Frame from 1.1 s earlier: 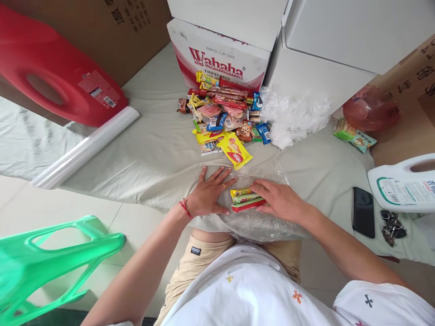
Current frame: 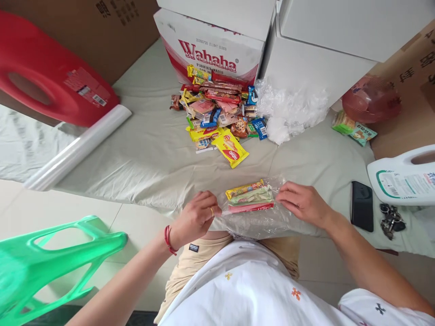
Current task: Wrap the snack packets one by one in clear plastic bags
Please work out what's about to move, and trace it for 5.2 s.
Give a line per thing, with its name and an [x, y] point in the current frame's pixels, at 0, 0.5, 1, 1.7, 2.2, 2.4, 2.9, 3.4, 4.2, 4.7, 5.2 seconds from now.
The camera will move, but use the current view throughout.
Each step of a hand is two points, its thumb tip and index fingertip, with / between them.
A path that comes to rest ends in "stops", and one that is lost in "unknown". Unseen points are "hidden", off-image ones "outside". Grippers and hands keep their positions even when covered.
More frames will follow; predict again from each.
red snack stick packet: [251, 207] [251, 207] [251, 207] [246, 206] [240, 208] [241, 209] [233, 210] [244, 202] [241, 204] [257, 201] [256, 202]
light green snack packet: [251, 197] [251, 197] [251, 197] [240, 196] [237, 197] [239, 198] [231, 198] [234, 196] [238, 193] [255, 189] [256, 189]
yellow snack stick packet: [245, 188] [245, 188] [245, 188] [235, 191] [234, 190] [236, 191] [231, 191] [234, 189] [238, 186] [253, 183] [252, 184]
clear plastic wrap sheet: [251, 208] [252, 212] [258, 209] [245, 199] [239, 199] [240, 199] [240, 197] [258, 189] [245, 193] [260, 192] [257, 192]
left hand: [214, 209]/[221, 218] [207, 230]/[218, 225] [237, 230]/[251, 221] [239, 223]/[241, 218] [209, 196]/[208, 192] [225, 201]/[221, 199] [221, 198]/[214, 203] [235, 197]/[243, 194] [228, 201]/[236, 191] [242, 199]/[247, 191] [243, 201]/[248, 191]
right hand: [281, 197]/[275, 201] [290, 216]/[285, 216] [275, 233]/[263, 231] [250, 184]/[249, 184] [250, 184]/[248, 185] [250, 184]/[248, 185] [245, 200]/[235, 197] [245, 197]/[237, 177] [247, 202]/[242, 187] [282, 178]/[281, 175] [272, 184]/[275, 185]

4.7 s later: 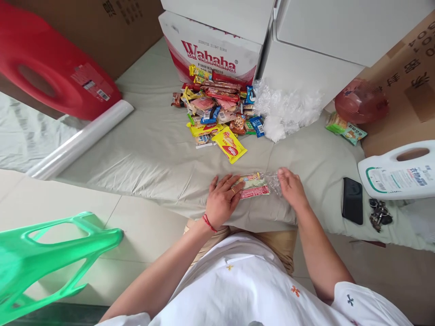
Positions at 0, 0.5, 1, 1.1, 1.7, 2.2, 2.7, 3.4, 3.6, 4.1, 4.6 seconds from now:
red snack stick packet: [254, 192] [255, 192] [257, 189] [257, 189] [259, 185] [254, 188] [249, 191] [234, 187] [234, 186] [232, 191] [241, 193]
light green snack packet: [252, 182] [253, 182] [244, 177] [245, 176] [253, 176] [251, 175] [247, 181] [241, 187] [238, 179] [226, 171] [235, 180]
yellow snack stick packet: [250, 177] [248, 177] hidden hidden hidden hidden [242, 174] [234, 183] [231, 187] [221, 199] [235, 200]
clear plastic wrap sheet: [257, 185] [251, 185] [239, 177] [241, 176] [254, 179] [253, 176] [247, 184] [234, 187] [232, 182] [226, 191] [240, 194]
left hand: [239, 191]/[245, 184] [240, 193]/[246, 184] [241, 192]/[244, 182] [241, 192]/[244, 182] [249, 189]/[257, 184] [255, 195]/[264, 186] [243, 212]/[245, 184] [237, 189]/[242, 180] [232, 173]/[233, 172] [231, 177]/[227, 156] [238, 176]/[232, 163]
right hand: [278, 172]/[277, 170] [268, 177]/[271, 179] [246, 181]/[243, 181] [245, 186]/[241, 181] [243, 203]/[241, 191] [245, 206]/[240, 196] [258, 208]/[246, 194] [241, 192]/[233, 173] [241, 189]/[235, 172] [231, 193]/[231, 190] [241, 202]/[236, 195]

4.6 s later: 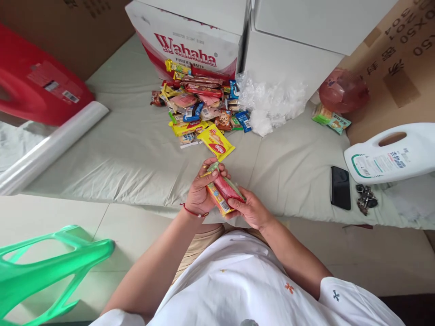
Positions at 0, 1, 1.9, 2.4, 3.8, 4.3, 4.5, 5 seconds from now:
red snack stick packet: [228, 190] hidden [336, 136] stops
yellow snack stick packet: [219, 198] [328, 136] [333, 140] stops
clear plastic wrap sheet: [224, 191] [328, 135] [335, 138] stops
clear plastic wrap sheet: hidden hidden [270, 115] [248, 165] [238, 185] [244, 188] [243, 190] [233, 190]
right hand: [228, 199]/[225, 193] [324, 117]/[324, 114] [274, 108]/[277, 111] [254, 165]/[257, 163] [252, 186]/[249, 185] [266, 183]/[268, 189] [266, 184]/[267, 190] [242, 199]/[241, 195]

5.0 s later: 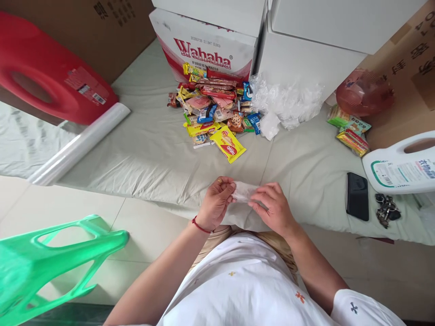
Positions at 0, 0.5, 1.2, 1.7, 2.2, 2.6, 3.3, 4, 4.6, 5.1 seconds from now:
clear plastic wrap sheet: [244, 192] [248, 185] [258, 191] [264, 197] [256, 194] [259, 192] [282, 187] [260, 174] [244, 189] [254, 194]
left hand: [239, 182]/[232, 181] [250, 196]/[243, 199] [245, 190]/[242, 197] [245, 194]/[244, 204] [230, 188]/[231, 198] [227, 171]/[230, 171] [265, 178]/[263, 178] [244, 174]/[242, 175] [215, 162]/[215, 168] [216, 178]/[213, 175]
right hand: [252, 202]/[252, 198] [258, 189]/[260, 197] [263, 208]/[259, 207] [298, 186]/[289, 184] [291, 169]/[286, 173] [304, 181]/[303, 181] [302, 167]/[296, 149] [246, 175]/[247, 177] [270, 168]/[274, 171] [280, 187]/[286, 175]

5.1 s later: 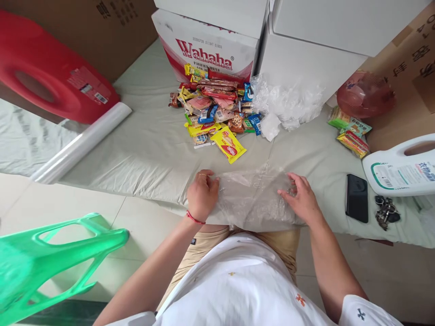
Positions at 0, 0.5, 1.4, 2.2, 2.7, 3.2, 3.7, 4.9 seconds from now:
clear plastic wrap sheet: [253, 195] [264, 195] [249, 195] [250, 193] [245, 186] [247, 184] [244, 186] [244, 195]
yellow wafer packet: [228, 144] [228, 144] [228, 144] [228, 144] [228, 144] [228, 144] [228, 144] [231, 125]
left hand: [215, 179]/[212, 175] [232, 192]/[244, 178] [209, 178]/[208, 188] [211, 164]/[210, 169] [209, 156]/[208, 162] [203, 157]/[202, 162] [203, 163]/[197, 159] [224, 181]/[214, 163]
right hand: [279, 188]/[285, 176] [274, 163]/[274, 164] [270, 160]/[272, 165] [234, 228]/[225, 222] [258, 201]/[252, 199] [238, 212]/[234, 214] [206, 227]/[205, 225] [229, 139]/[239, 120]

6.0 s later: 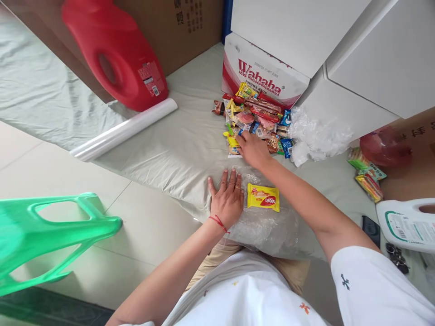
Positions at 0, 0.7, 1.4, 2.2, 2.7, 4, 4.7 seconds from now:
yellow wafer packet: [263, 197] [263, 197] [263, 197] [263, 197] [263, 197] [269, 211] [273, 212]
yellow wafer packet: [232, 141] [269, 198] [258, 195] [255, 198] [259, 197] [260, 200] [261, 201]
left hand: [242, 190]/[243, 175] [242, 190]/[241, 175] [242, 190]/[241, 174] [235, 189]/[235, 175] [233, 186]/[225, 171] [255, 218]/[265, 214] [251, 218]/[263, 214]
right hand: [240, 147]/[237, 140] [267, 193]/[261, 192] [260, 210]/[259, 187] [255, 208]/[256, 183] [259, 179]/[256, 178] [277, 225]/[270, 216] [286, 217]/[276, 212]

